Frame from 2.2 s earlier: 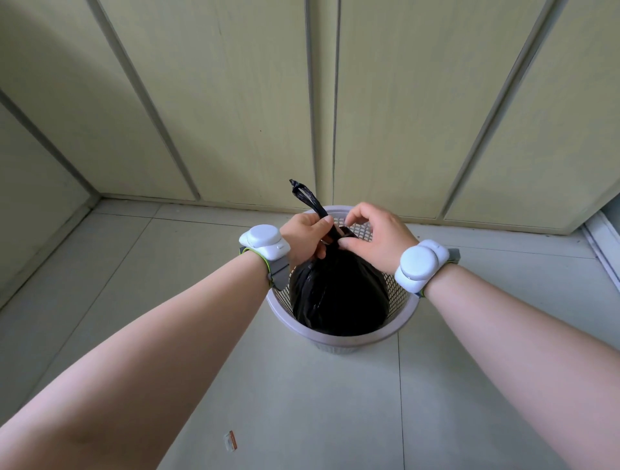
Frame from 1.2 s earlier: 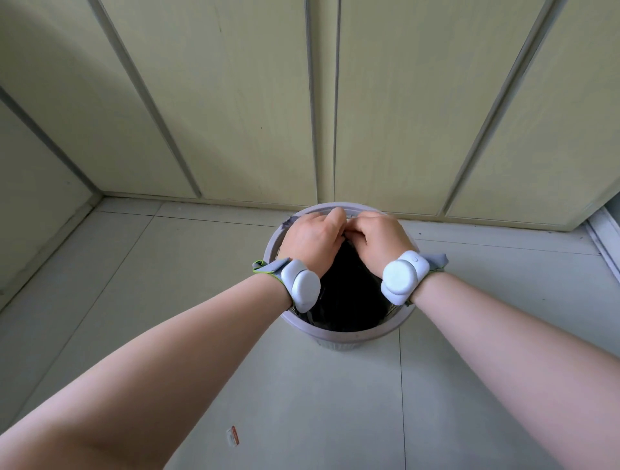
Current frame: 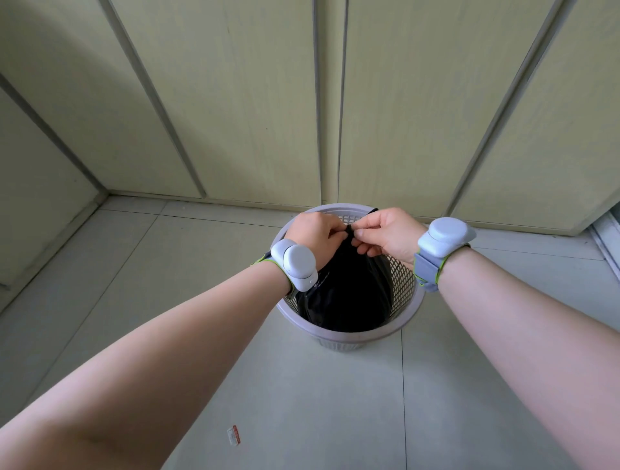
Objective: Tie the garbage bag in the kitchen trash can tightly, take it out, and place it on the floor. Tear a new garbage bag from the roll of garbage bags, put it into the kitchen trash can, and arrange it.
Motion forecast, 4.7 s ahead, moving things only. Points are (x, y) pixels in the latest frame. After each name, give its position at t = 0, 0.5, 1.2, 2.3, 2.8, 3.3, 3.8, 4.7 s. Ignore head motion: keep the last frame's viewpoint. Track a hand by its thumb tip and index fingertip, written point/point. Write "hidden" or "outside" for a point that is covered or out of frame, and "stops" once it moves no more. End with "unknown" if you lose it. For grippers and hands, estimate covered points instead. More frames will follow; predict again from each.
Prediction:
filled black garbage bag: (346, 288) (345, 288) (353, 285) (117, 266) (101, 288) stops
roll of black garbage bags: hidden hidden hidden (206, 350) (206, 350) (206, 350) (206, 322) (276, 216)
left hand: (340, 230)/(341, 235) (316, 247)/(312, 249) (343, 239)/(344, 236) (76, 217)/(83, 209) (95, 291)/(64, 264) (193, 347)/(188, 333) (207, 332)/(206, 331) (300, 218)/(303, 223)
right hand: (356, 234)/(349, 232) (372, 241)/(362, 236) (369, 232)/(362, 216) (141, 251)/(141, 210) (156, 318)/(158, 285) (202, 342)/(204, 311) (208, 334)/(221, 307) (330, 207)/(325, 214)

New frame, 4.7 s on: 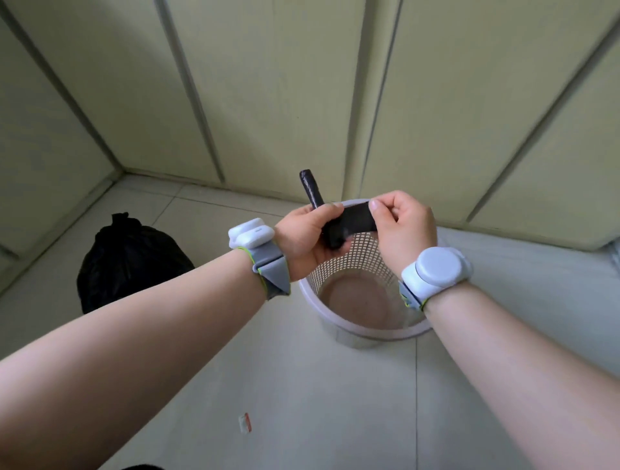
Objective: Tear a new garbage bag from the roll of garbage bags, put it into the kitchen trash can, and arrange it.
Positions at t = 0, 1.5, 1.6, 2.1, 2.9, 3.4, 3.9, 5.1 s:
roll of black garbage bags: (319, 205) (356, 177) (382, 183) (360, 183) (368, 176) (368, 181) (357, 176) (350, 185)
new black garbage bag: (356, 219) (409, 217) (413, 226) (406, 235) (409, 226) (409, 250) (403, 260) (402, 278)
left hand: (342, 210)/(346, 215) (368, 191)/(371, 182) (389, 203)/(393, 191) (365, 194)/(369, 195) (357, 183)/(368, 195) (367, 192)/(373, 198) (357, 197)/(364, 197) (352, 193)/(344, 210)
right hand: (374, 201)/(369, 208) (456, 210)/(458, 180) (420, 197)/(428, 156) (407, 206)/(414, 223) (434, 213)/(424, 198) (389, 198)/(390, 211) (378, 210)/(367, 192) (349, 218)/(349, 239)

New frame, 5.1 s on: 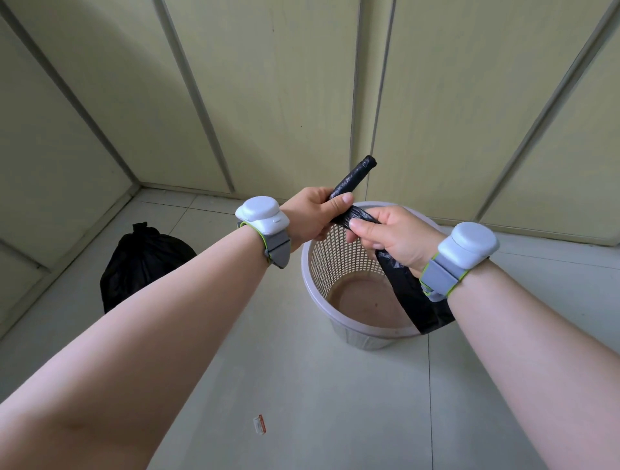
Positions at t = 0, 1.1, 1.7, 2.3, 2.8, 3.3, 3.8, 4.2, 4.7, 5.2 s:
roll of black garbage bags: (345, 188) (342, 192) (338, 172) (351, 183) (263, 245) (216, 351) (216, 351) (216, 351) hidden hidden
new black garbage bag: (402, 276) (395, 279) (412, 264) (409, 274) (367, 294) (292, 323) (226, 305) (281, 265) (380, 218) (407, 209)
left hand: (351, 195)/(344, 212) (356, 194)/(343, 215) (348, 172)/(344, 197) (366, 189)/(349, 210) (258, 253)/(267, 263) (206, 307)/(226, 321) (184, 261)/(189, 269) (249, 225)/(256, 230) (382, 157)/(382, 170) (404, 155)/(409, 157)
right hand: (349, 220)/(349, 240) (343, 225)/(346, 247) (360, 219)/(357, 224) (351, 220)/(358, 241) (324, 254)/(317, 266) (198, 302)/(199, 316) (220, 294)/(226, 295) (275, 206)/(268, 224) (420, 141)/(411, 157) (430, 188)/(425, 193)

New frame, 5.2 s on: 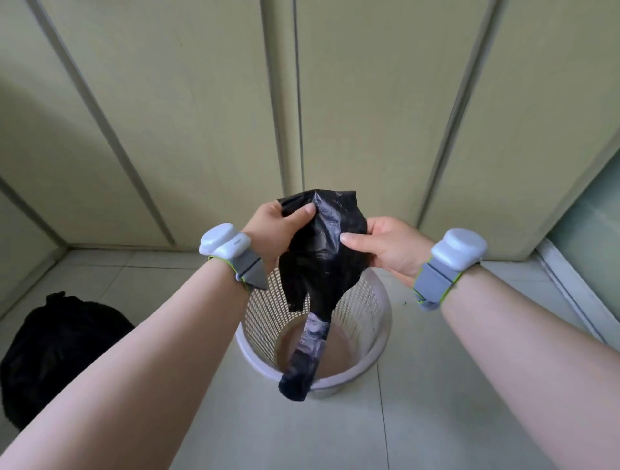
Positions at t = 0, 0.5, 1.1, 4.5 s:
new black garbage bag: (322, 257) (314, 249) (306, 254) (325, 238)
left hand: (313, 208)/(318, 209) (304, 213)/(308, 222) (312, 213)/(314, 217) (261, 212)/(268, 215)
right hand: (338, 237)/(335, 241) (336, 223)/(345, 234) (342, 206)/(358, 217) (368, 228)/(363, 232)

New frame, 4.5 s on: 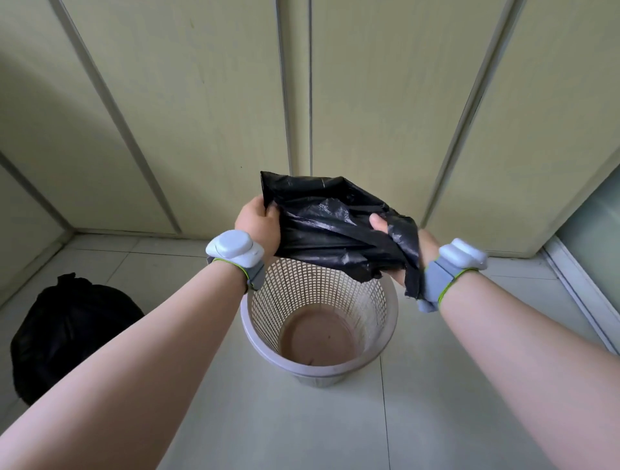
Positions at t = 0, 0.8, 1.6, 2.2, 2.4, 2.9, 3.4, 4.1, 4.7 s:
new black garbage bag: (334, 228) (313, 266) (283, 241) (303, 256) (292, 251) (335, 273) (337, 277) (331, 249) (326, 231)
left hand: (271, 199)/(277, 203) (301, 218)/(311, 218) (246, 209)/(243, 225) (293, 223)/(300, 227) (274, 218)/(274, 213) (324, 215)/(331, 231) (325, 212)/(330, 228) (290, 202)/(303, 207) (294, 211)/(309, 209)
right hand: (378, 219)/(372, 223) (330, 233)/(330, 234) (405, 188)/(400, 196) (344, 232)/(340, 229) (352, 223)/(349, 227) (335, 229)/(343, 222) (332, 234)/(340, 226) (366, 218)/(364, 210) (366, 223)/(362, 212)

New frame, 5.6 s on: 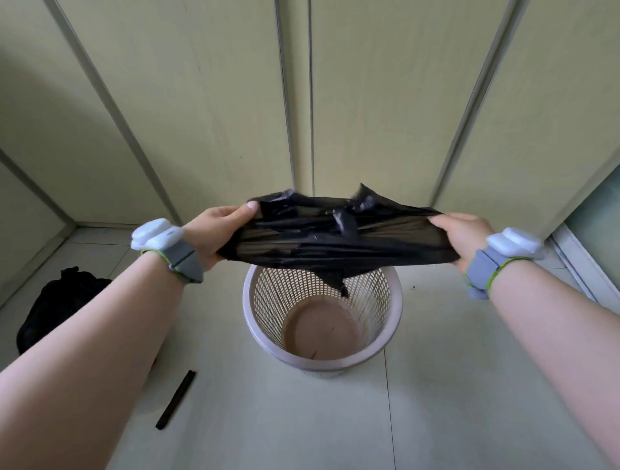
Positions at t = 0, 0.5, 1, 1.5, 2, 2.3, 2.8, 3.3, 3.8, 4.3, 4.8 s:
new black garbage bag: (337, 235) (327, 270) (322, 302) (322, 285) (317, 276) (320, 279) (315, 278) (328, 297) (332, 291) (337, 301) (336, 290)
lavender mesh trash can: (323, 303) (323, 303) (323, 303) (323, 303) (323, 303) (323, 303) (323, 303) (323, 303) (340, 328) (343, 340) (337, 323)
left hand: (259, 208)/(263, 222) (236, 235)/(234, 262) (238, 264)/(242, 290) (261, 260)/(251, 290) (241, 274)/(249, 274) (258, 268)/(247, 282) (229, 266)/(229, 276) (242, 269)/(248, 279) (248, 262)/(250, 267) (256, 304)/(256, 313) (281, 269)/(282, 263)
right hand: (425, 217)/(426, 224) (409, 254)/(415, 274) (401, 272)/(400, 296) (395, 286)/(403, 237) (356, 222)/(363, 234) (385, 221)/(385, 215) (410, 232)/(406, 241) (396, 257)/(406, 269) (384, 241)/(392, 254) (392, 284)/(397, 287) (377, 255)/(373, 258)

